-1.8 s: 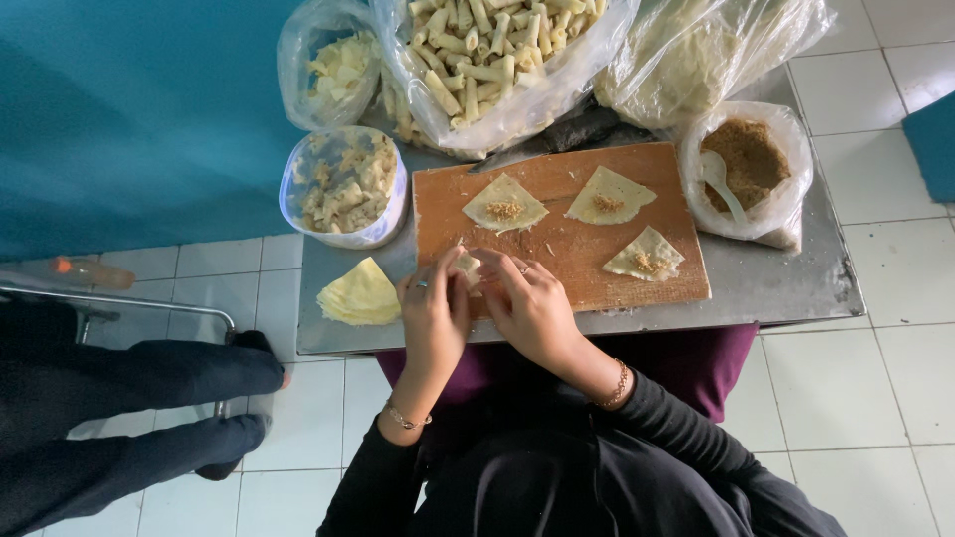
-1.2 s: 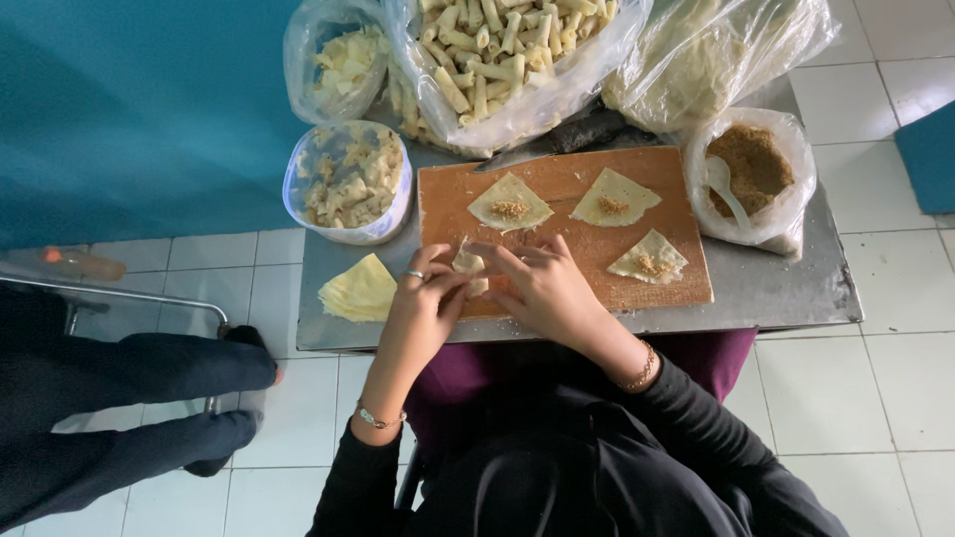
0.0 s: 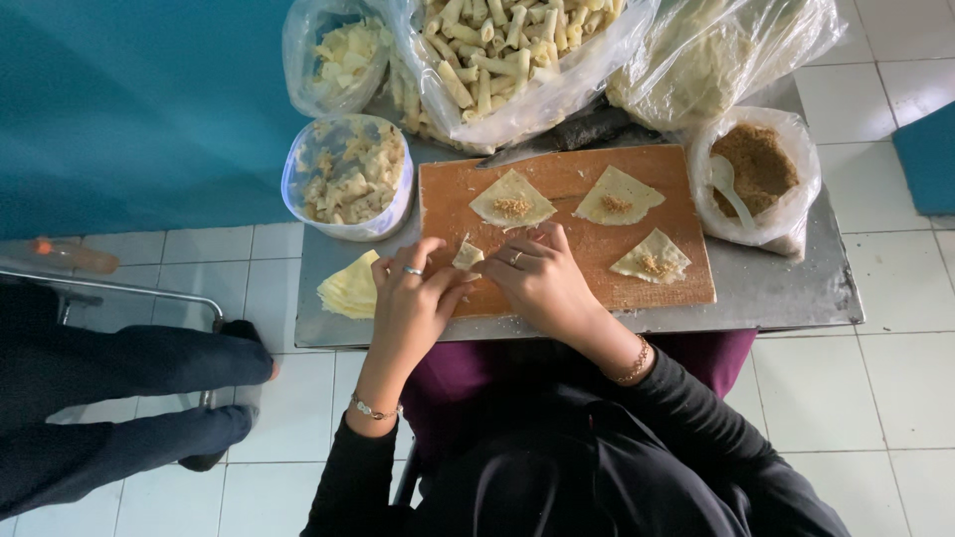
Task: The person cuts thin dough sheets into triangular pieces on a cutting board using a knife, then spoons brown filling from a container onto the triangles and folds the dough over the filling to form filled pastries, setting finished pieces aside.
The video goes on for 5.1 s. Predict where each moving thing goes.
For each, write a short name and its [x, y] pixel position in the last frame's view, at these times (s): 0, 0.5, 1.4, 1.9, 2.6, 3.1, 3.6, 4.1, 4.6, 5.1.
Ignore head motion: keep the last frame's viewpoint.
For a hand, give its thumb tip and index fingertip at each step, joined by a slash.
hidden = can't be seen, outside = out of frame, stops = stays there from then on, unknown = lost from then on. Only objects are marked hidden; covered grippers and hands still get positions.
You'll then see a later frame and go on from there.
triangular dough wrapper with filling: [469, 260] [467, 255] [466, 250] [463, 245] [465, 241] [482, 210] hidden hidden hidden hidden
triangular dough wrapper with filling: [652, 260] [652, 260] [652, 260] [652, 260] [652, 260] [652, 260] [652, 260] [652, 260] [661, 264] [673, 267]
left hand: [467, 289]/[460, 278] [464, 273]/[459, 263] [462, 270]/[455, 261] [455, 271]/[456, 256] [455, 266]/[455, 248] [426, 237]/[431, 216] [475, 254]/[478, 225] [610, 268]/[595, 251] [611, 276]/[615, 262] [634, 269]/[649, 245]
right hand: [488, 276]/[479, 266] [477, 272]/[477, 264] [481, 273]/[472, 261] [479, 267]/[474, 256] [489, 252]/[471, 233] [467, 242]/[464, 232] [554, 135]/[592, 49] [695, 265]/[707, 249] [661, 278]/[670, 269] [669, 272]/[682, 257]

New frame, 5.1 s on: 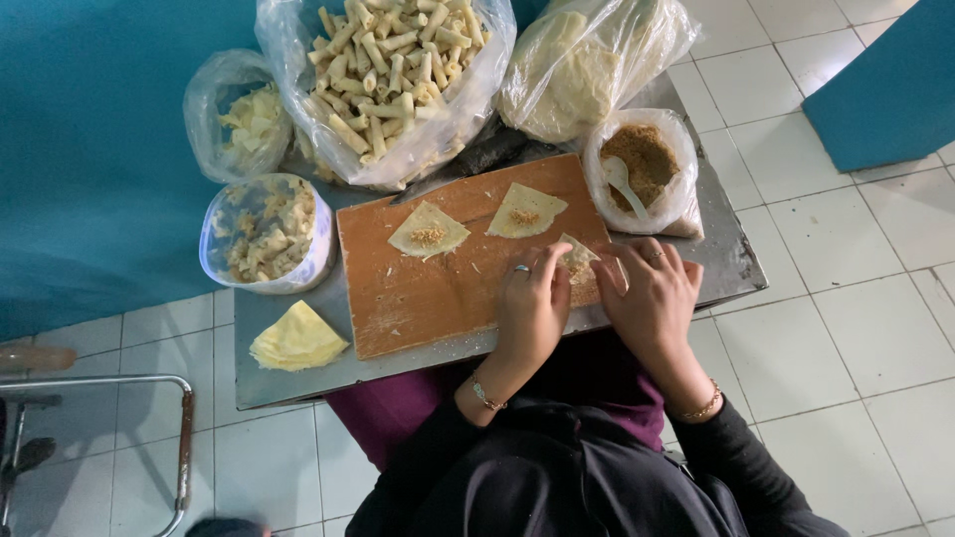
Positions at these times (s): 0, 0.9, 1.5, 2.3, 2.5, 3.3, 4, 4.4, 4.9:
left hand: [561, 269]/[567, 244] [568, 276]/[579, 240] [565, 276]/[578, 247] [560, 282]/[556, 275] [561, 283]/[557, 277] [562, 292]/[555, 279] [557, 267]/[557, 258] [555, 269]/[551, 261] [558, 268]/[548, 263]
right hand: [596, 266]/[605, 249] [587, 267]/[595, 222] [579, 273]/[591, 217] [580, 259]/[607, 200] [574, 262]/[597, 198] [579, 295]/[588, 219] [576, 268]/[576, 253] [572, 271]/[568, 263] [564, 272]/[567, 258]

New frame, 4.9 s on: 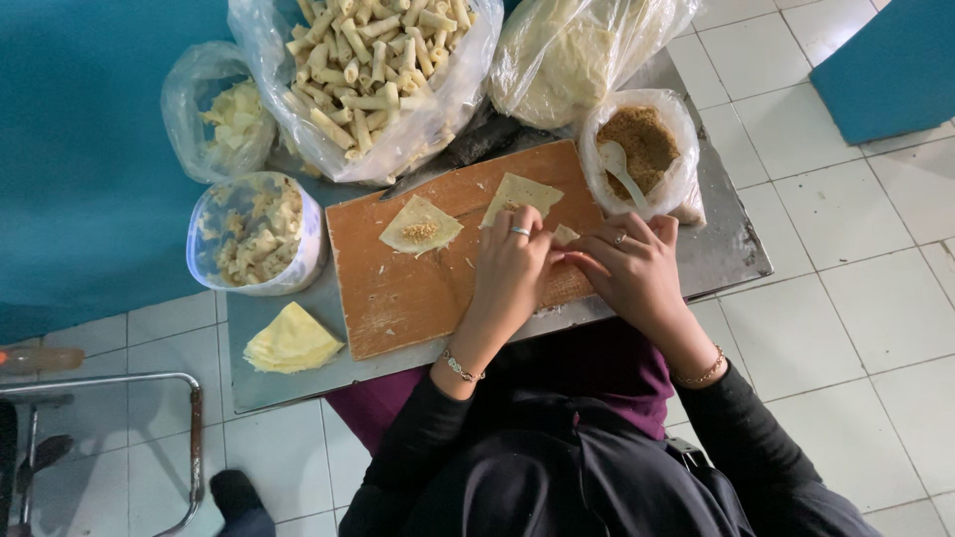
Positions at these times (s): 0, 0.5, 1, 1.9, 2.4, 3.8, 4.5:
left hand: [562, 254]/[551, 248] [549, 253]/[546, 246] [549, 258]/[555, 236] [539, 250]/[543, 211] [436, 249]/[430, 236] [402, 232]/[398, 229] [421, 213]/[419, 195]
right hand: [569, 258]/[572, 243] [578, 255]/[565, 245] [567, 249]/[567, 232] [574, 246]/[559, 217] [554, 216]/[544, 203] [458, 223]/[458, 209] [436, 224]/[434, 172]

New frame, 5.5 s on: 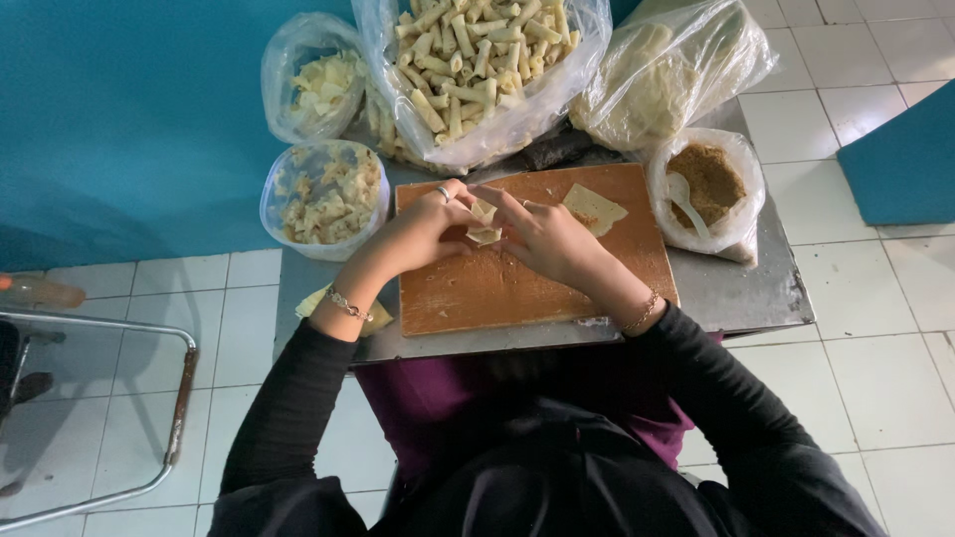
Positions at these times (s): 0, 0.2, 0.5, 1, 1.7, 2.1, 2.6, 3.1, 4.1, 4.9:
triangular dough wrapper with filling: [483, 221] [483, 223] [488, 221] [485, 210] [486, 210] [484, 206] [484, 204] [482, 199] [482, 192] [486, 177]
left hand: [469, 255]/[493, 225] [472, 250]/[486, 224] [481, 228]/[483, 219] [489, 215]/[485, 207] [477, 227]/[473, 215] [477, 215]/[470, 210] [477, 220]/[476, 217] [474, 211]/[470, 206] [465, 200]/[475, 174] [435, 206]/[472, 174]
right hand: [495, 248]/[479, 184] [498, 242]/[481, 189] [496, 248]/[483, 189] [495, 219]/[495, 216] [497, 234]/[491, 218] [494, 221]/[492, 215] [494, 216]/[497, 211] [504, 221]/[496, 209] [505, 209]/[490, 183] [489, 181]/[479, 169]

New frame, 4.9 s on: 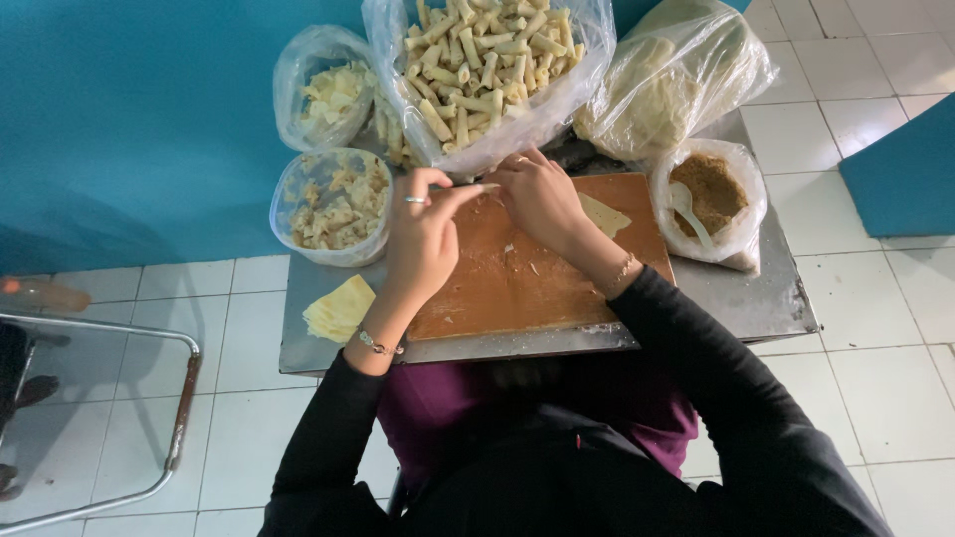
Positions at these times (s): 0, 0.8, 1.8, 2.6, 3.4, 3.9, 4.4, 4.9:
left hand: [439, 217]/[475, 186] [509, 227]/[503, 219] [554, 230]/[560, 199] [579, 215]/[594, 199] [588, 240]/[579, 229] [584, 229]/[582, 221] [574, 225]/[574, 218] [569, 224]/[570, 215]
right hand: [492, 192]/[483, 180] [562, 179]/[555, 150] [611, 221]/[625, 213] [597, 228]/[613, 181] [604, 234]/[606, 180] [600, 228]/[596, 203] [599, 223]/[591, 218] [589, 233]/[589, 221]

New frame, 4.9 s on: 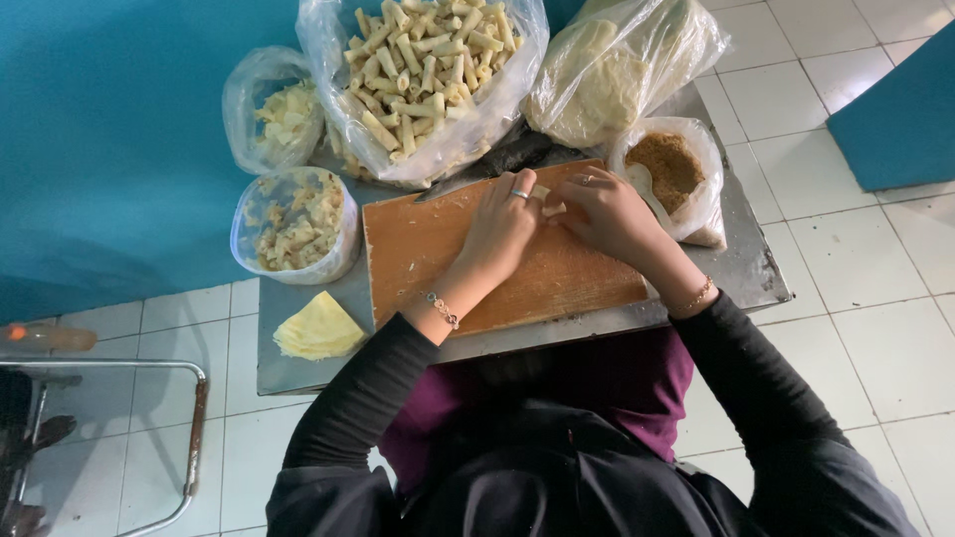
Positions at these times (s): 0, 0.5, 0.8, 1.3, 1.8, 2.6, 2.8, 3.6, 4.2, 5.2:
triangular dough wrapper with filling: [548, 203] [543, 199] [545, 200] [539, 195] [531, 182] [522, 173] hidden hidden hidden hidden
left hand: [535, 213]/[536, 204] [531, 208]/[529, 207] [524, 211]/[529, 194] [521, 215]/[534, 181] [515, 201]/[528, 161] [438, 270]/[440, 246] [442, 268]/[445, 249] [456, 265]/[455, 252] [421, 259]/[391, 228] [307, 317]/[291, 306]
right hand: [555, 221]/[554, 209] [555, 211]/[547, 206] [553, 216]/[548, 201] [562, 210]/[542, 195] [555, 197]/[534, 181] [525, 182]/[519, 170] [481, 130]/[471, 123] [372, 79]/[352, 59] [420, 109]/[393, 97] [369, 228]/[342, 212]

